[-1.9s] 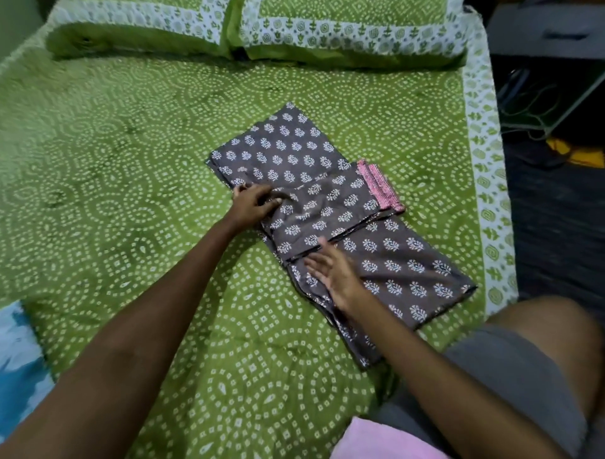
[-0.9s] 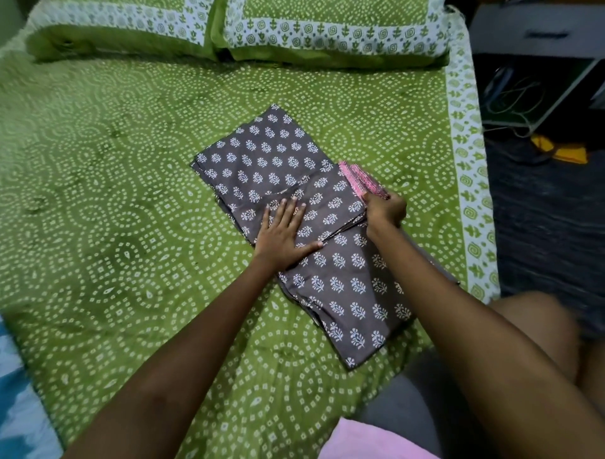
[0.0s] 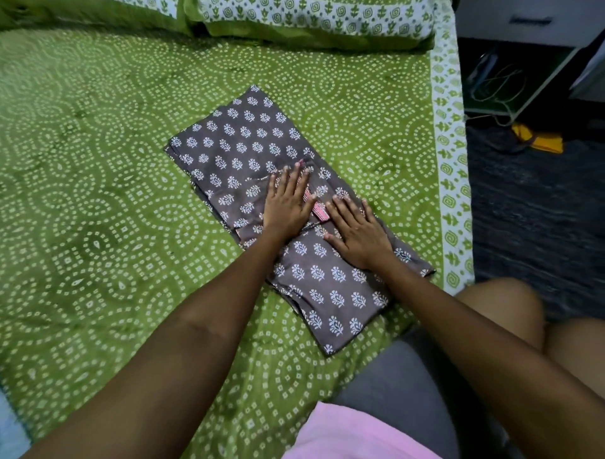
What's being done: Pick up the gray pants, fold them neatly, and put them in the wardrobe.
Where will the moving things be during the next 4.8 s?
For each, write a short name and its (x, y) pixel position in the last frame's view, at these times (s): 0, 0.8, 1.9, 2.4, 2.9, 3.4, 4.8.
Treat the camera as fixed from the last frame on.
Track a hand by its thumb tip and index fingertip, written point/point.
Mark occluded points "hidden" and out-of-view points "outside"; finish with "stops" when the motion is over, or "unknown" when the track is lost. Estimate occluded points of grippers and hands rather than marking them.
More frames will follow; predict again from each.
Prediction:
gray garment with white floral print: (291, 206) (298, 226) (264, 178) (263, 188) (277, 254) (274, 241) (274, 248)
left hand: (314, 196)/(305, 170) (343, 351)/(339, 300) (245, 212)/(230, 214) (251, 235)/(234, 238) (212, 304)/(204, 305) (276, 273)/(260, 243) (219, 294)/(240, 262)
right hand: (327, 236)/(330, 205) (427, 288)/(389, 264) (322, 174)/(327, 171) (324, 208)/(329, 205) (367, 270)/(372, 282) (287, 270)/(294, 232) (354, 275)/(331, 245)

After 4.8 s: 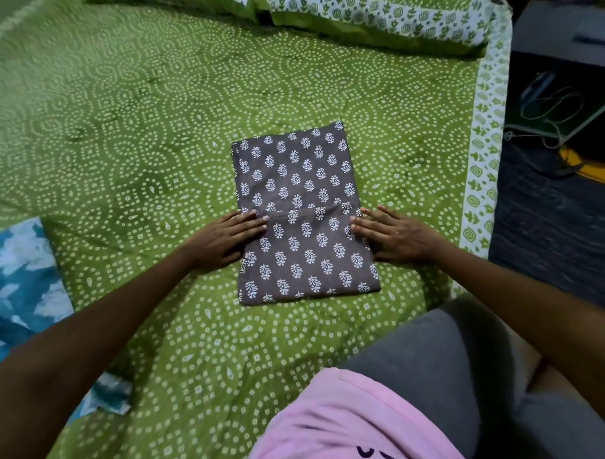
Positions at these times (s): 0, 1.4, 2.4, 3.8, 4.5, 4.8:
gray garment with white floral print: (301, 214) (299, 199) (304, 204) (306, 207) (461, 158) outside
left hand: (247, 246)/(269, 222) (256, 205)/(255, 225) (265, 171)/(259, 156) (272, 194)/(254, 192) (425, 116)/(410, 115) outside/(591, 64)
right hand: (369, 251)/(352, 221) (345, 213)/(345, 210) (348, 180)/(353, 167) (341, 187)/(344, 191) (511, 151)/(507, 143) outside

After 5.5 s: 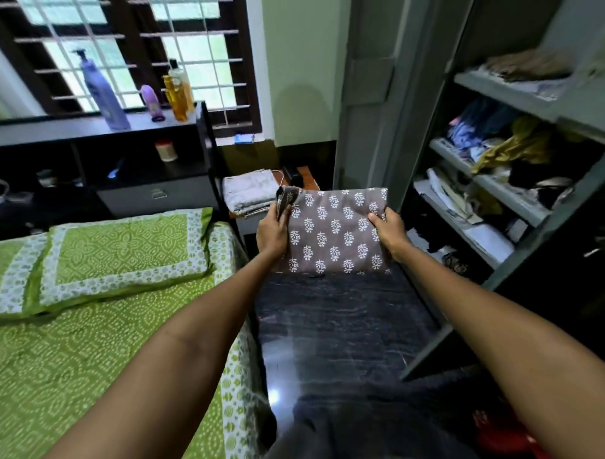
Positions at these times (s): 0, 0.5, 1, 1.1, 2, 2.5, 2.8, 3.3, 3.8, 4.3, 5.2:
gray garment with white floral print: (334, 231) (380, 143) (426, 106) (437, 99) (519, 46) (534, 42) (527, 56) (524, 55) (526, 59) (528, 51) (507, 36)
left hand: (286, 207)/(282, 206) (349, 126)/(346, 135) (398, 94)/(397, 103) (412, 87)/(410, 94) (490, 43)/(491, 51) (504, 46)/(505, 53) (501, 58)/(498, 70) (500, 50)/(489, 57) (523, 64)/(506, 58) (520, 62)/(506, 55) (450, 82)/(447, 76)
right hand: (370, 216)/(367, 211) (420, 141)/(419, 140) (468, 107)/(468, 108) (480, 95)/(481, 94) (552, 37)/(559, 35) (557, 30)/(560, 28) (544, 49)/(547, 51) (548, 53)/(555, 55) (533, 58)/(545, 55) (527, 65)/(536, 65) (456, 79)/(455, 82)

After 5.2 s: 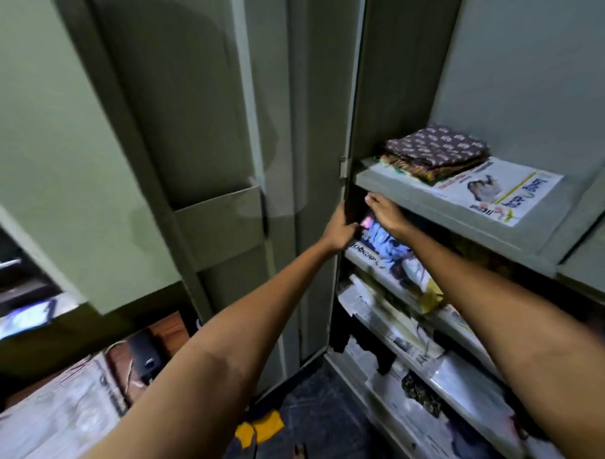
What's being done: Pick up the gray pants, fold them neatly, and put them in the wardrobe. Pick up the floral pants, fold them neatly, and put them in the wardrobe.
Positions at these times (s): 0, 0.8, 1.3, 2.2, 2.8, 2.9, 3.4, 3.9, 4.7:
left hand: (366, 221)/(352, 202) outside unknown
right hand: (366, 201)/(363, 199) outside unknown

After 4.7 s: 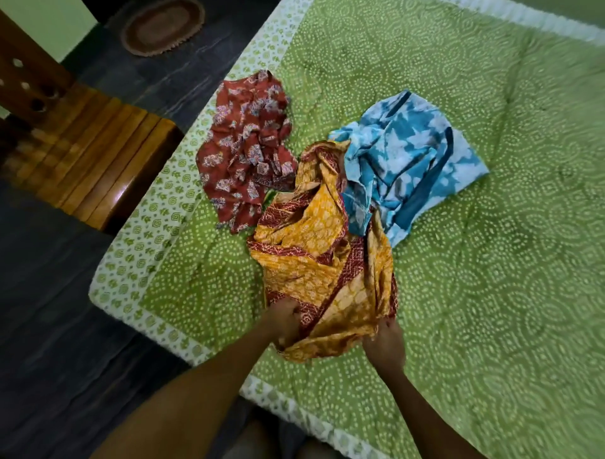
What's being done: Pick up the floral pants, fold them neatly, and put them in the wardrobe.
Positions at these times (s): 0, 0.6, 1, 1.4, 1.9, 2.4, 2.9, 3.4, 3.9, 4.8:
yellow and red patterned garment: (321, 260) (318, 254) (315, 257) (326, 307) (345, 313) (361, 223) (325, 212) (340, 182) (363, 183) (407, 143)
left hand: (300, 311)/(297, 307) (295, 286)/(288, 276) (284, 274)/(276, 274) (276, 279)/(274, 276) (241, 214)/(265, 254) (161, 116)/(180, 107) (165, 37)/(170, 53) outside outside outside
right hand: (364, 339)/(374, 329) (311, 332)/(304, 330) (329, 307)/(311, 304) outside/(379, 357) outside/(522, 403) outside outside outside outside outside

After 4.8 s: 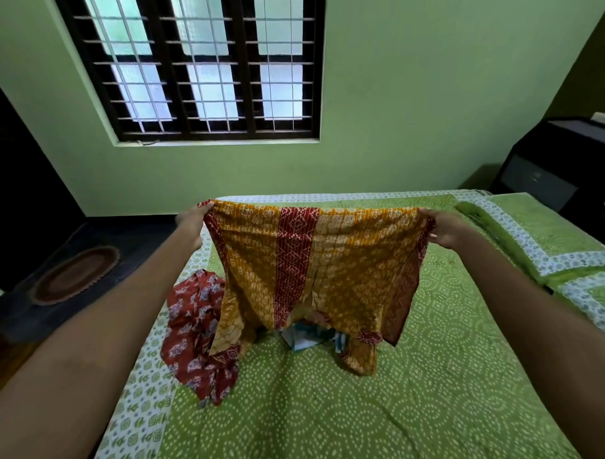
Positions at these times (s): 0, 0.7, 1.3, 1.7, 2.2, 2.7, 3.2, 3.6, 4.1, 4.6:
yellow and red patterned garment: (315, 270) (305, 266) (306, 282) (315, 308) (316, 305) (308, 283) (321, 267) (353, 254) (422, 297) (540, 310)
left hand: (211, 200)/(198, 211) (209, 196)/(202, 198) (213, 215)/(208, 219) (329, 243)/(305, 253) (325, 229)/(321, 229) (281, 196)/(281, 188) (281, 186)/(280, 185) (317, 171)/(318, 173) (400, 206)/(398, 205) (520, 218)/(523, 218)
right hand: (418, 211)/(419, 215) (416, 215)/(405, 203) (407, 235)/(406, 235) (338, 239)/(340, 238) (332, 227)/(330, 228) (358, 252)/(362, 242) (389, 198)/(392, 204) (441, 184)/(441, 187) (540, 245)/(536, 247) outside

